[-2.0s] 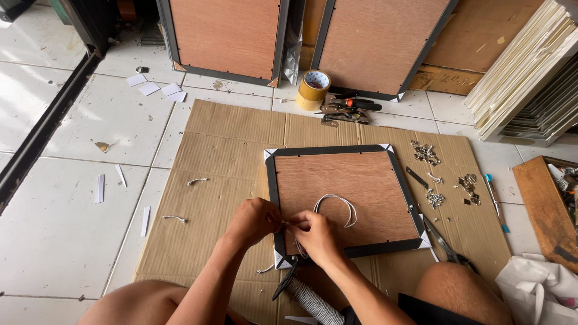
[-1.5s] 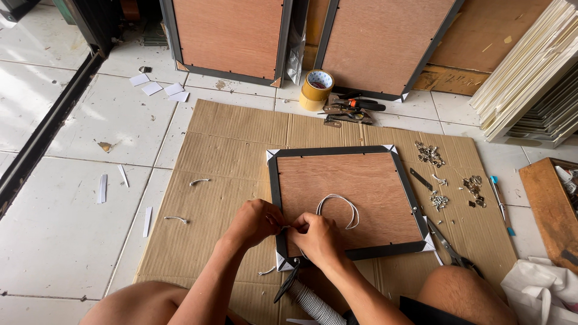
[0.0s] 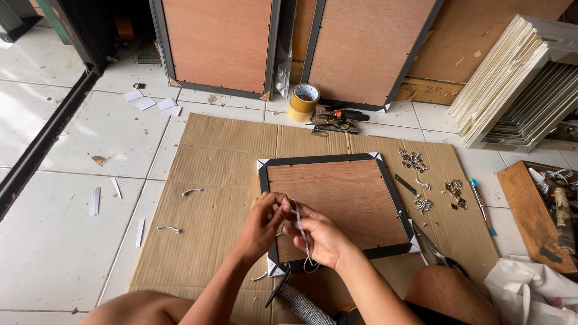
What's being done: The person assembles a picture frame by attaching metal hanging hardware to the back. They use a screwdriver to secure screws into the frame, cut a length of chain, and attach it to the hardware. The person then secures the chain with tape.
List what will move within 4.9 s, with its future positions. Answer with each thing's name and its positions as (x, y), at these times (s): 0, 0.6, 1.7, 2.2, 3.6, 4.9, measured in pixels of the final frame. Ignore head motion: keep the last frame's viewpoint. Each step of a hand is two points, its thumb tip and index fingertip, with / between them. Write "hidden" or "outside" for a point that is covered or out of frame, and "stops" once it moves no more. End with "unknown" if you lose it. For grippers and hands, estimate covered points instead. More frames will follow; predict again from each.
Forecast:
white hanging cord: (301, 227) (343, 199) (325, 217) (345, 212) (344, 224) (344, 237)
left hand: (288, 206)/(288, 210) (300, 231)/(296, 230) (274, 232)/(274, 227) (275, 234)/(272, 227) (365, 207)/(370, 204) (387, 216)/(389, 213)
right hand: (296, 224)/(286, 205) (410, 174)/(408, 166) (367, 196)/(365, 186) (299, 223)/(301, 223) (409, 217)/(417, 211) (401, 224)/(406, 216)

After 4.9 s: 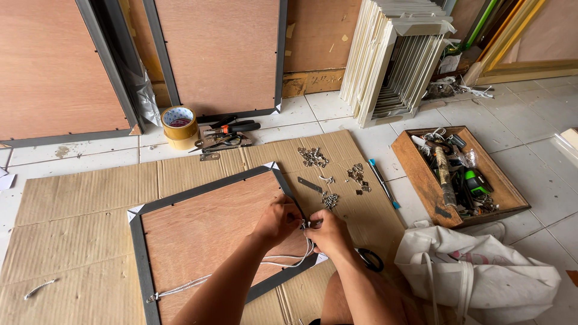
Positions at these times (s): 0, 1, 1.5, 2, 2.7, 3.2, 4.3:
white hanging cord: (257, 264) (263, 262) (261, 261) (260, 262) (217, 265) (231, 257) (211, 267)
left hand: (299, 222)/(300, 219) (300, 222)/(300, 219) (301, 223)/(301, 218) (299, 222)/(301, 219) (303, 203)/(303, 198) (303, 222)/(305, 219) (301, 229)/(297, 223)
right hand: (306, 232)/(313, 220) (309, 230)/(308, 225) (307, 224)/(308, 226) (304, 230)/(306, 224) (303, 212)/(307, 208) (308, 210)/(309, 208) (305, 234)/(311, 226)

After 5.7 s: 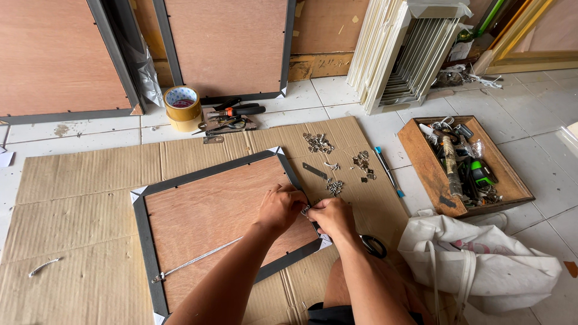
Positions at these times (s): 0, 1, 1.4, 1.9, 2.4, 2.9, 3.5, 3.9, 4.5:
left hand: (300, 203)/(303, 205) (302, 206)/(304, 205) (303, 210)/(304, 209) (300, 210)/(299, 204) (303, 210)/(302, 203) (301, 214)/(303, 213) (301, 220)/(306, 217) (302, 217)/(302, 215) (300, 216)/(302, 212)
right hand: (308, 214)/(310, 211) (307, 215)/(308, 212) (312, 212)/(312, 202) (310, 211)/(309, 207) (311, 211)/(310, 205) (318, 211)/(316, 209) (321, 214)/(313, 207) (311, 222)/(313, 210) (312, 204)/(312, 206)

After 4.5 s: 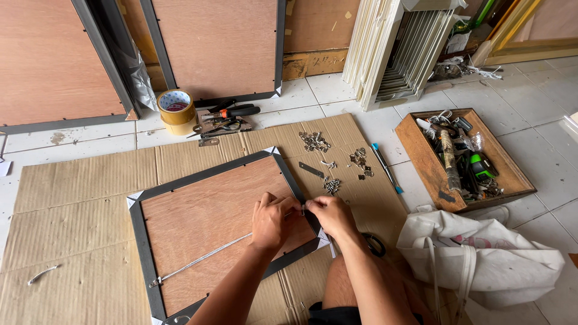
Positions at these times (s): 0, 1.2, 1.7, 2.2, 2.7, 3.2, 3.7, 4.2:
white hanging cord: (231, 244) (232, 243) (232, 243) (232, 243) (231, 244) (230, 243) (217, 250) (195, 260)
left hand: (296, 215)/(298, 211) (298, 213)/(294, 213) (300, 211)/(298, 212) (301, 213)/(300, 213) (304, 217)/(301, 212) (297, 208)/(299, 207) (301, 200)/(298, 201) (303, 195)/(309, 192)
right hand: (308, 202)/(309, 204) (307, 213)/(303, 205) (312, 212)/(306, 205) (308, 209)/(305, 205) (316, 203)/(311, 192) (314, 210)/(311, 207) (309, 209)/(309, 203) (311, 206)/(308, 203)

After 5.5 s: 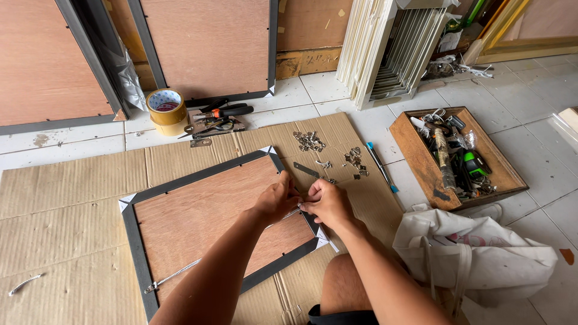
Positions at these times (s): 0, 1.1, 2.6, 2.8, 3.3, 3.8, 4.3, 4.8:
white hanging cord: (194, 264) (262, 228) (227, 246) stops
left hand: (297, 202)/(291, 188) (295, 208)/(293, 189) (293, 204)/(292, 201) (296, 209)/(288, 193) (298, 210)/(291, 194) (302, 209)/(294, 194) (303, 213)/(300, 206) (301, 213)/(298, 203)
right hand: (303, 209)/(309, 198) (304, 206)/(316, 199) (297, 209)/(304, 201) (298, 205)/(309, 198) (306, 206)/(303, 204) (308, 205)/(305, 204) (317, 195)/(316, 194) (308, 201)/(307, 200)

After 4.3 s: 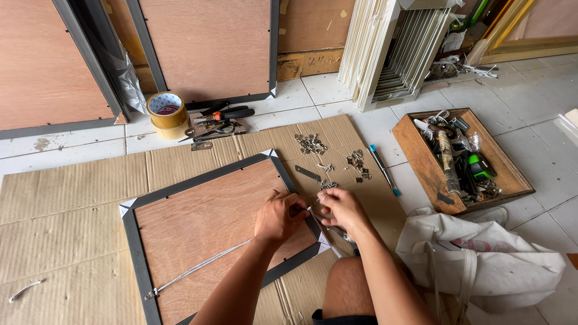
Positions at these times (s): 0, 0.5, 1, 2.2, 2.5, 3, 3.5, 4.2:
right hand: (320, 197)/(319, 196) (311, 204)/(309, 203) (307, 211)/(310, 198) (309, 207)/(311, 191) (310, 204)/(315, 196) (307, 210)/(306, 196) (301, 209)/(311, 198) (309, 202)/(310, 193)

